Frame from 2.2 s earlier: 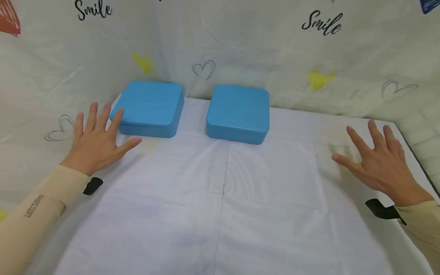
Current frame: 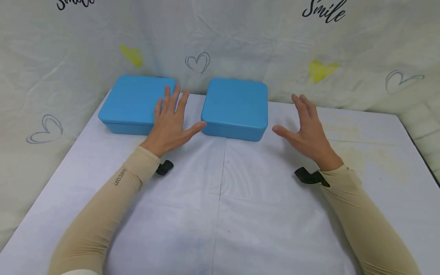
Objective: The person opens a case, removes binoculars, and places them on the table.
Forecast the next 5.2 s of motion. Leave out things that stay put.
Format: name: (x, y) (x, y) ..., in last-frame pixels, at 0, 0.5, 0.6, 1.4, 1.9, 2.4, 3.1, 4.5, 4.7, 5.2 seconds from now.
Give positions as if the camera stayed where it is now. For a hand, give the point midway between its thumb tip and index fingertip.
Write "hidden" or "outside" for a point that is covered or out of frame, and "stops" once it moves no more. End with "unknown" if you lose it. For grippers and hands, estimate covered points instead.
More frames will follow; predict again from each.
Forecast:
blue case base: (234, 115) (234, 115) (234, 115) (234, 115) (236, 115) (235, 115) (237, 115) (248, 124) (251, 126) (255, 129)
blue case lid: (235, 102) (235, 102) (235, 102) (235, 102) (237, 103) (236, 102) (237, 104) (249, 112) (252, 114) (256, 117)
left hand: (202, 106) (210, 104) (213, 105) (225, 105) (222, 108) (219, 111) (221, 112) (232, 121) (233, 123) (238, 127)
right hand: (290, 111) (279, 113) (277, 114) (269, 115) stops

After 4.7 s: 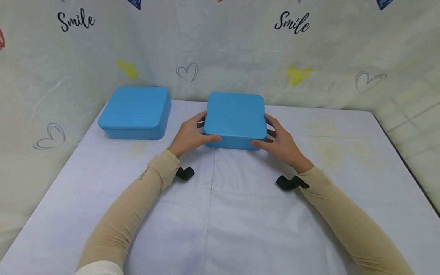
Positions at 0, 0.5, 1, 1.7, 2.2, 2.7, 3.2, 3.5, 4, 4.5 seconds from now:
blue case base: (235, 126) (239, 128) (244, 131) (251, 134) (255, 135) (261, 138) (267, 142) (272, 146) (279, 149) (287, 154)
blue case lid: (236, 115) (239, 118) (245, 121) (251, 123) (256, 124) (262, 127) (268, 131) (274, 135) (281, 138) (290, 143)
left hand: (219, 123) (223, 127) (227, 131) (232, 133) (236, 135) (242, 139) (247, 143) (253, 146) (258, 150) (266, 154)

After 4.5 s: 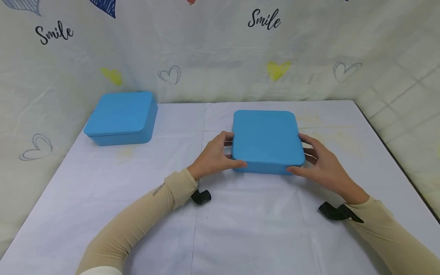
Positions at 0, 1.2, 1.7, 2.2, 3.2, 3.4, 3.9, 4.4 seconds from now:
blue case base: (266, 147) (280, 156) (285, 161) (288, 164) (290, 164) stops
blue case lid: (267, 137) (282, 146) (287, 151) (290, 154) (292, 155) (293, 155) stops
left hand: (246, 149) (260, 160) (264, 166) (268, 171) (262, 155) stops
right hand: (300, 151) (317, 161) (324, 166) (328, 169) (327, 142) (325, 142) (325, 143) (326, 145)

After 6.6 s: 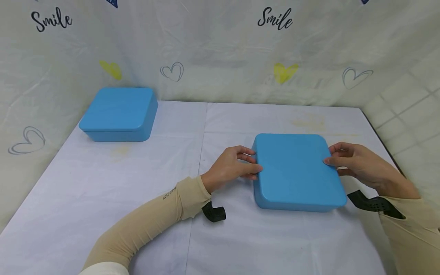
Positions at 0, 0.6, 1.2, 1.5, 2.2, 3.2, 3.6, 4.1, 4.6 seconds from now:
blue case lid: (298, 168) (298, 168) (299, 167) (300, 167) (300, 164) (288, 142) (285, 130) (281, 119) (283, 112)
left hand: (265, 162) (264, 161) (264, 162) (264, 162) (264, 159) (256, 135) (253, 124) (250, 113) (253, 106)
right hand: (333, 159) (332, 158) (334, 157) (335, 156) (336, 152) (329, 135) (325, 123) (319, 111) (319, 107)

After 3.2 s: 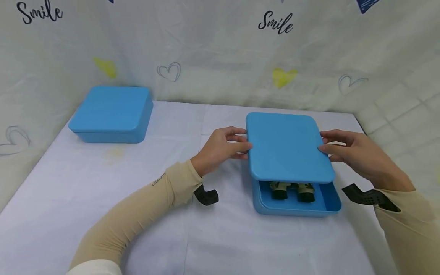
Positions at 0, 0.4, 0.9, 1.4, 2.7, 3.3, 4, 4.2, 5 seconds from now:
blue case lid: (287, 147) (285, 134) (280, 123) (282, 116) (280, 115) (277, 120) (276, 122) stops
left hand: (255, 139) (252, 128) (250, 117) (252, 110) (254, 110) (254, 115) (252, 121) (251, 126) (256, 122)
right hand: (327, 141) (323, 128) (317, 117) (317, 112) (312, 112) (309, 119) (305, 125) (305, 125) (311, 124)

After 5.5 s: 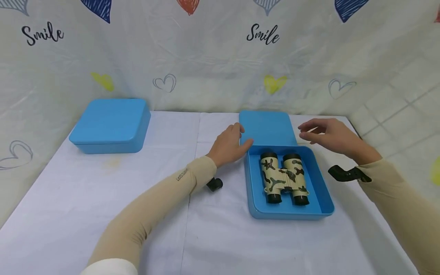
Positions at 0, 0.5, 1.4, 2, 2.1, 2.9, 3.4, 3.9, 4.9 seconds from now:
camouflage binoculars: (284, 178) (284, 178) (284, 178) (284, 178) (284, 178) (283, 183) (284, 186) stops
left hand: (253, 137) (255, 151) (261, 171) (254, 174) stops
right hand: (306, 133) (303, 152) (298, 182) (288, 189) (288, 190) (286, 189) (286, 190) (286, 192) (286, 194)

